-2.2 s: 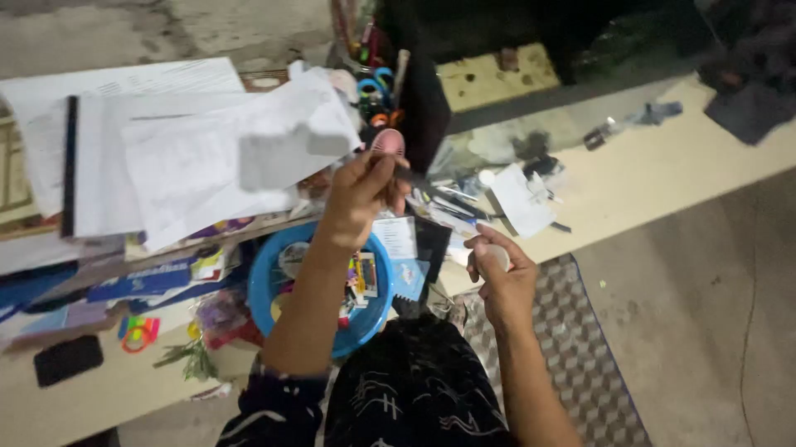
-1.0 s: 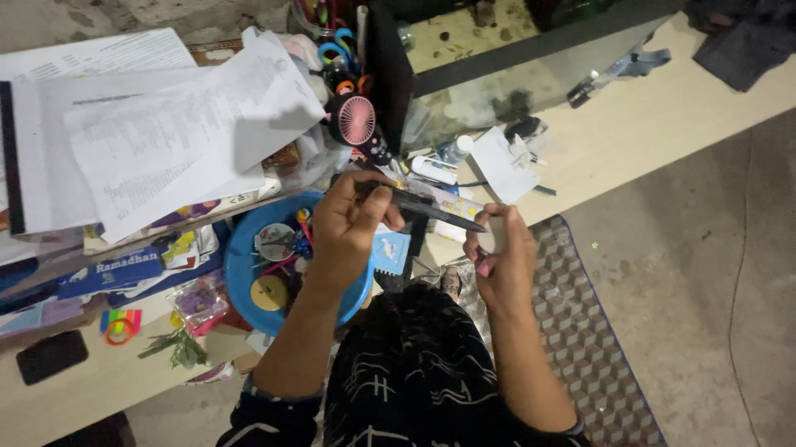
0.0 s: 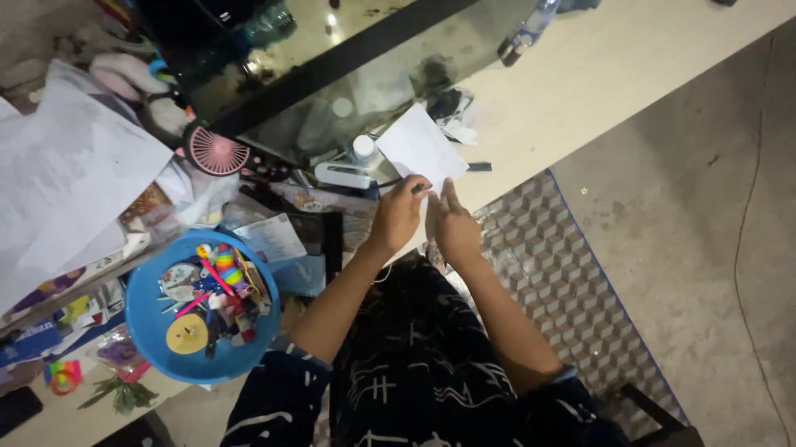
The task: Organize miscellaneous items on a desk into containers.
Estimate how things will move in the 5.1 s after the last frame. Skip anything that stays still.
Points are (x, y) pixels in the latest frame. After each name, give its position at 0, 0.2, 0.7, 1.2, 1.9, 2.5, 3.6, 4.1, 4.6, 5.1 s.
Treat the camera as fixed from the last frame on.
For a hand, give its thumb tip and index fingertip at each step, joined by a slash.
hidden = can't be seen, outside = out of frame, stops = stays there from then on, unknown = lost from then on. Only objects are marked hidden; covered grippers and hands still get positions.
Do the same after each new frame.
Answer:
thick black pen: (419, 189) (417, 184) (402, 188) (230, 209) hidden hidden hidden hidden hidden hidden
thin black pencil: hidden hidden hidden hidden hidden hidden (148, 102) (395, 182) (441, 167) (438, 166)
left hand: (426, 191)/(424, 182) (420, 188)/(421, 179) (401, 186)/(402, 181) (196, 190)/(226, 189) (208, 72)/(194, 62) (196, 60)/(198, 63) (58, 78)/(83, 92) (399, 184)/(393, 177) (445, 165)/(441, 158) (437, 167)/(436, 166)
right hand: (440, 213)/(433, 193) (439, 211)/(430, 193) (438, 210)/(431, 191) (351, 235)/(341, 222) (342, 233)/(332, 215) (356, 230)/(350, 214) (377, 222)/(374, 209) (431, 224)/(430, 203) (439, 210)/(433, 188) (443, 208)/(435, 184)

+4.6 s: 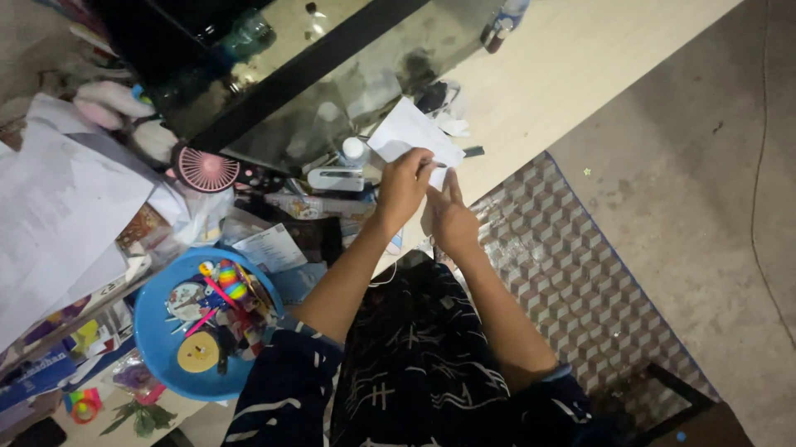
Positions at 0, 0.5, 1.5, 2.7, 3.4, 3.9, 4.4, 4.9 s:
thin black pencil: (430, 165) (426, 165) (99, 128) hidden hidden hidden hidden hidden
long dark pen with bluish tip: hidden hidden hidden hidden (226, 159) (131, 179) (118, 137) (123, 156)
left hand: (434, 163)/(429, 155) (426, 166)/(425, 165) (95, 141)/(74, 128) (181, 111)/(179, 110) (195, 140)/(196, 150) (87, 173)/(97, 179) (56, 129)/(66, 140) (36, 156)/(48, 162)
right hand: (435, 208)/(426, 186) (438, 205)/(428, 182) (330, 239)/(305, 211) (337, 234)/(326, 212) (359, 218)/(356, 192) (370, 220)/(365, 209) (328, 233)/(322, 222) (327, 230)/(322, 220)

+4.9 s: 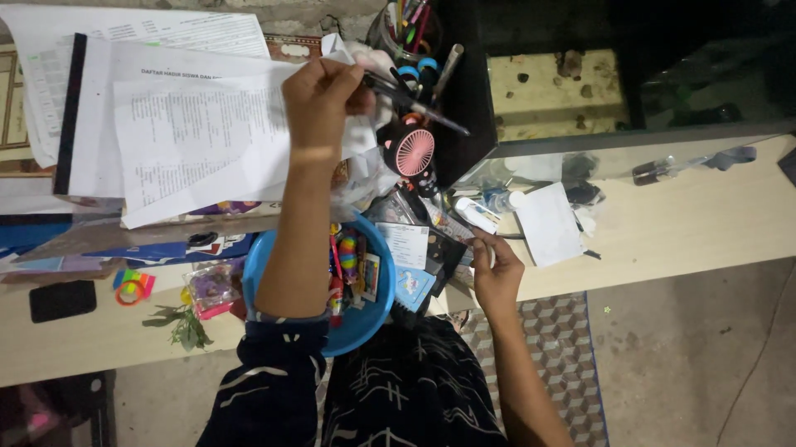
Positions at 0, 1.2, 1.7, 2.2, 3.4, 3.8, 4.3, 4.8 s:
long dark pen with bluish tip: (410, 103) (386, 30) hidden hidden hidden hidden hidden hidden
slim black capped pencil: hidden hidden hidden (387, 70) (532, 269) (520, 202) (550, 230) (544, 238)
left hand: (357, 68)/(358, 76) (403, 53)/(399, 54) (406, 91)/(405, 94) (378, 44)/(373, 45) (551, 276)/(544, 273) (532, 182)/(524, 197) (554, 242)/(558, 240) (552, 240)/(555, 240)
right hand: (477, 243)/(474, 233) (478, 252)/(475, 243) (477, 256)/(474, 248) (488, 261)/(486, 252) (516, 279)/(518, 277) (529, 306)/(532, 301) (527, 275)/(535, 250) (527, 276)/(535, 251)

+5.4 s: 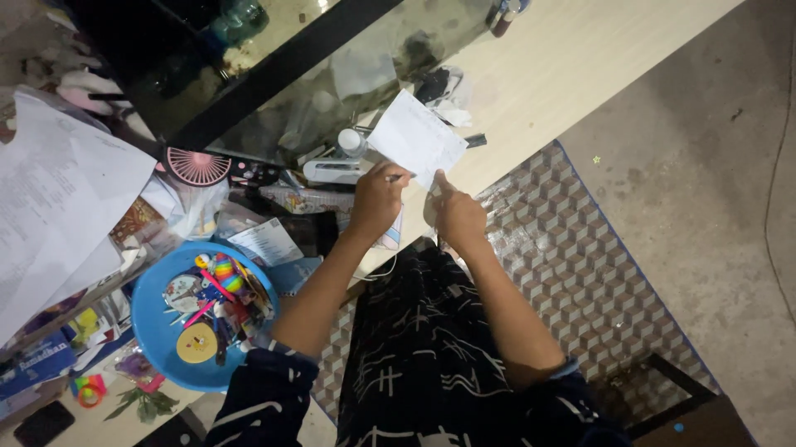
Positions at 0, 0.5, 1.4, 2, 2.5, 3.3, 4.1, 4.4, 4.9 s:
slim black capped pencil: (397, 178) (392, 178) (384, 201) (106, 200) (166, 103) hidden hidden hidden hidden
small round white container: hidden hidden hidden hidden hidden (513, 211) (623, 168) hidden hidden
small pink tube: hidden hidden hidden hidden hidden (507, 243) (649, 175) (672, 125) outside
black headlamp with gray strap: hidden hidden hidden hidden hidden (567, 11) (567, 11) (567, 11) outside
left hand: (404, 181)/(409, 179) (397, 183)/(403, 178) (376, 194)/(381, 194) (120, 179)/(120, 176) (158, 93)/(165, 96) (489, 219)/(485, 198) (601, 168)/(597, 156) (586, 85)/(568, 64) outside
right hand: (437, 203)/(438, 172) (439, 203)/(439, 171) (397, 216)/(403, 195) (353, 225)/(348, 194) (335, 223)/(328, 201) (531, 197)/(507, 192) (621, 170)/(609, 168) (636, 114)/(631, 128) (678, 16)/(677, 32)

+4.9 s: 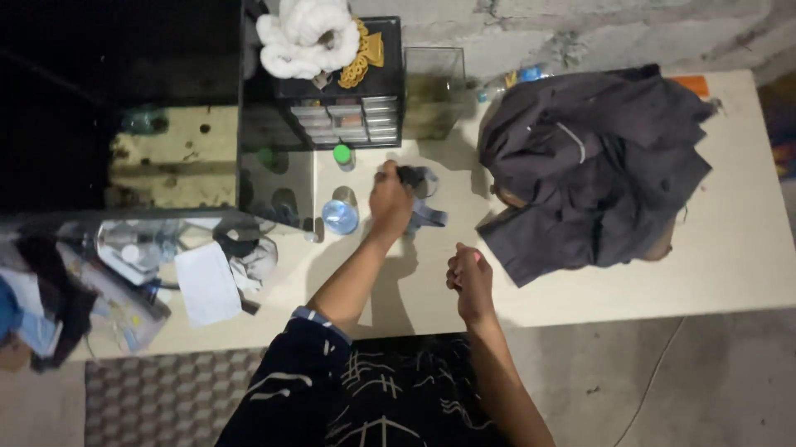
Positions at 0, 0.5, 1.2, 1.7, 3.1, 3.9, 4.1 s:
small round white container: hidden hidden hidden hidden (413, 127) (395, 114) hidden
small pink tube: (476, 256) (546, 196) (501, 207) (495, 211) (377, 116) stops
black headlamp with gray strap: (412, 184) (472, 112) (477, 104) stops
small clear plastic drawer: (382, 127) (382, 127) (382, 127) (384, 114) (396, 144) (390, 125) (394, 109)
left hand: (408, 186)/(395, 165) (457, 119)/(449, 106) (375, 141)/(379, 148) (387, 115)/(389, 127) (398, 166)/(406, 173) (397, 145)/(402, 155) (399, 119)/(403, 121)
right hand: (462, 248)/(459, 260) (509, 211)/(511, 226) (479, 220)/(479, 228) (476, 220)/(479, 231) (409, 132)/(408, 125) (429, 148)/(419, 139) (438, 153)/(427, 144)

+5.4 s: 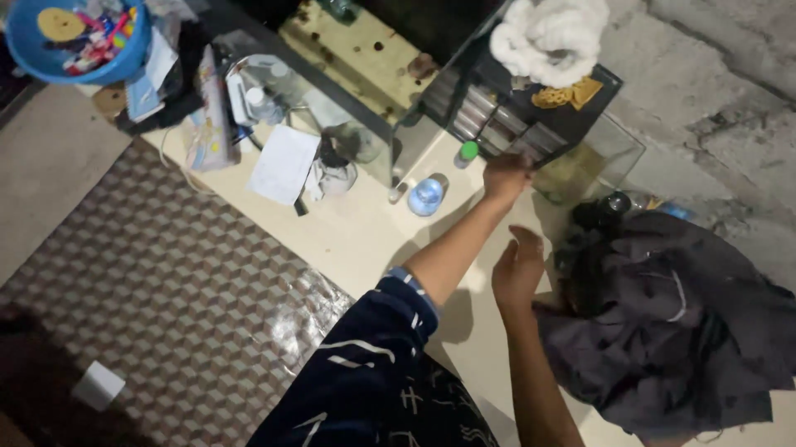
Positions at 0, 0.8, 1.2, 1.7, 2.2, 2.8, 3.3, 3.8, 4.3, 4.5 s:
small clear plastic drawer: (527, 151) (492, 172) hidden hidden hidden hidden hidden hidden hidden hidden
left hand: (528, 158)/(528, 166) (333, 253)/(332, 216) (70, 235)/(129, 197) (66, 198)/(108, 189) (51, 89)/(73, 91) outside outside outside outside outside
right hand: (512, 244)/(515, 226) (359, 240)/(338, 205) (129, 249)/(124, 209) (158, 171)/(160, 182) (132, 61)/(141, 74) (124, 31)/(126, 39) (58, 43)/(78, 26) (74, 52)/(109, 44) (107, 47)/(147, 56) (108, 40)/(133, 40)

